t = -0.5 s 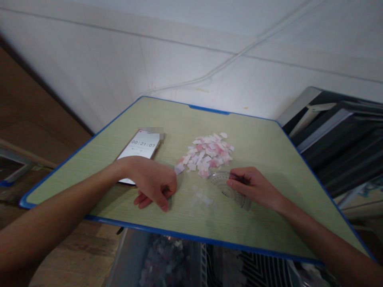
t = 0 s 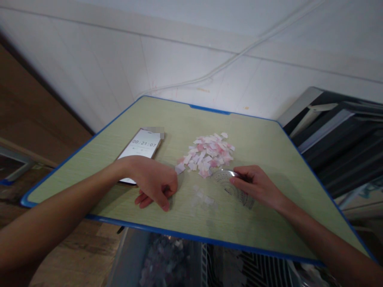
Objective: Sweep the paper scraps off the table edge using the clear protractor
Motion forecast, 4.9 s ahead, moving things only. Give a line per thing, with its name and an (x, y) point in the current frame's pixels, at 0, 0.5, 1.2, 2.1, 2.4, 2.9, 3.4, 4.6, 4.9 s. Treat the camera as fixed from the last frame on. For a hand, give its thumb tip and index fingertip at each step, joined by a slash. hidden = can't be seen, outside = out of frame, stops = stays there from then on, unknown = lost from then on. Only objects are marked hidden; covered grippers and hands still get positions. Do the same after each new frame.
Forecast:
clear plastic protractor: (233, 187) (234, 186) (237, 188) (239, 191) (237, 185) (237, 189) (239, 198) (237, 202) (236, 192)
right hand: (229, 178)/(243, 187) (230, 178)/(246, 186) (231, 180)/(248, 188) (236, 186)/(254, 193) (235, 181)/(251, 190) (235, 181)/(251, 191) (235, 193)/(252, 200) (232, 197)/(249, 203) (232, 184)/(250, 193)

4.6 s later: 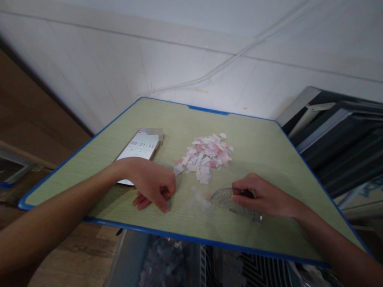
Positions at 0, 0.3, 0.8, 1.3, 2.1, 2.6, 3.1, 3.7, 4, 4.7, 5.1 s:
clear plastic protractor: (236, 203) (235, 192) (231, 197) (225, 198) (190, 203) (171, 214) (169, 217) (172, 210) (226, 200) (196, 220) (179, 218)
translucent scraps: (201, 202) (201, 202) (201, 202) (200, 204) (180, 218) (166, 236) (164, 243) hidden hidden hidden hidden
left hand: (164, 212)/(155, 203) (165, 213)/(154, 204) (164, 212)/(155, 203) (164, 212)/(153, 203) (159, 195)/(152, 194) (155, 193)/(152, 194) (157, 194)/(151, 195) (157, 195)/(154, 196) (159, 193)/(153, 194) stops
right hand: (231, 197)/(248, 203) (230, 184)/(248, 193) (228, 190)/(245, 198) (221, 190)/(238, 198) (191, 197)/(201, 202) (175, 210)/(186, 214) (172, 213)/(181, 216) (170, 206)/(186, 210) (222, 194)/(241, 201) (197, 216)/(208, 223) (178, 217)/(193, 223)

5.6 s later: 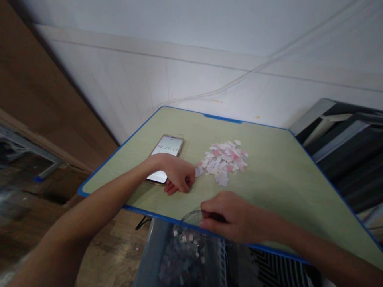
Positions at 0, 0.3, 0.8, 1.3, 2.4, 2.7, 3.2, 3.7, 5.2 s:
clear plastic protractor: (202, 222) (248, 175) (247, 183) (246, 189) (260, 178) (259, 181) (259, 188) (253, 192) (246, 176)
small bunch of white paper scraps: hidden hidden (221, 178) (223, 194) (232, 194) (232, 194) (233, 196) (234, 194) (236, 193)
right hand: (202, 226)/(218, 229) (245, 169)/(247, 176) (246, 178)/(250, 183) (245, 184)/(251, 189) (260, 174)/(265, 181) (257, 176)/(263, 184) (258, 183)/(265, 190) (254, 188)/(258, 195) (251, 174)/(253, 179)

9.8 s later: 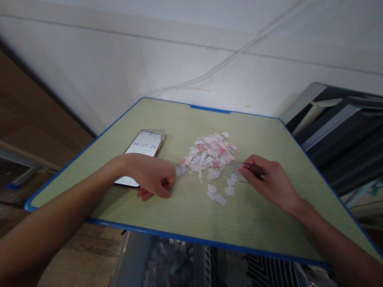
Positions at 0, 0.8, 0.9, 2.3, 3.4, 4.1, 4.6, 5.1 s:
clear plastic protractor: (238, 173) (250, 174) (252, 177) (232, 181) (250, 214) (257, 225) (242, 180) (224, 177)
small bunch of white paper scraps: (221, 191) (221, 191) (223, 192) (225, 199) (242, 240) hidden hidden hidden
right hand: (240, 168)/(246, 175) (248, 167)/(259, 176) (249, 170)/(261, 179) (235, 177)/(239, 183) (246, 214)/(268, 207) (258, 231)/(277, 216) (246, 177)/(244, 184) (223, 175)/(225, 176)

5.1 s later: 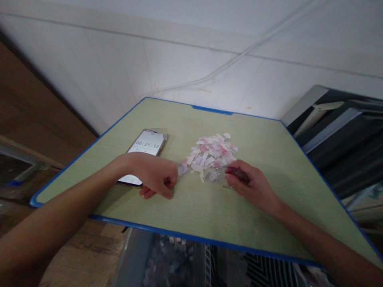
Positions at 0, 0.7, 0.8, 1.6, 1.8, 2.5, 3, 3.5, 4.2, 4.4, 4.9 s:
clear plastic protractor: (224, 177) (245, 180) (233, 174) (232, 185) (226, 176) (224, 180) (224, 191) (226, 182) (234, 197) (235, 183) (235, 193)
right hand: (224, 175)/(225, 176) (242, 177)/(247, 180) (233, 170)/(236, 172) (229, 180)/(235, 184) (228, 172)/(229, 175) (225, 177)/(228, 181) (224, 187)/(229, 190) (227, 179)/(231, 184) (233, 195)/(240, 201) (236, 181)/(241, 186) (234, 188)/(244, 193)

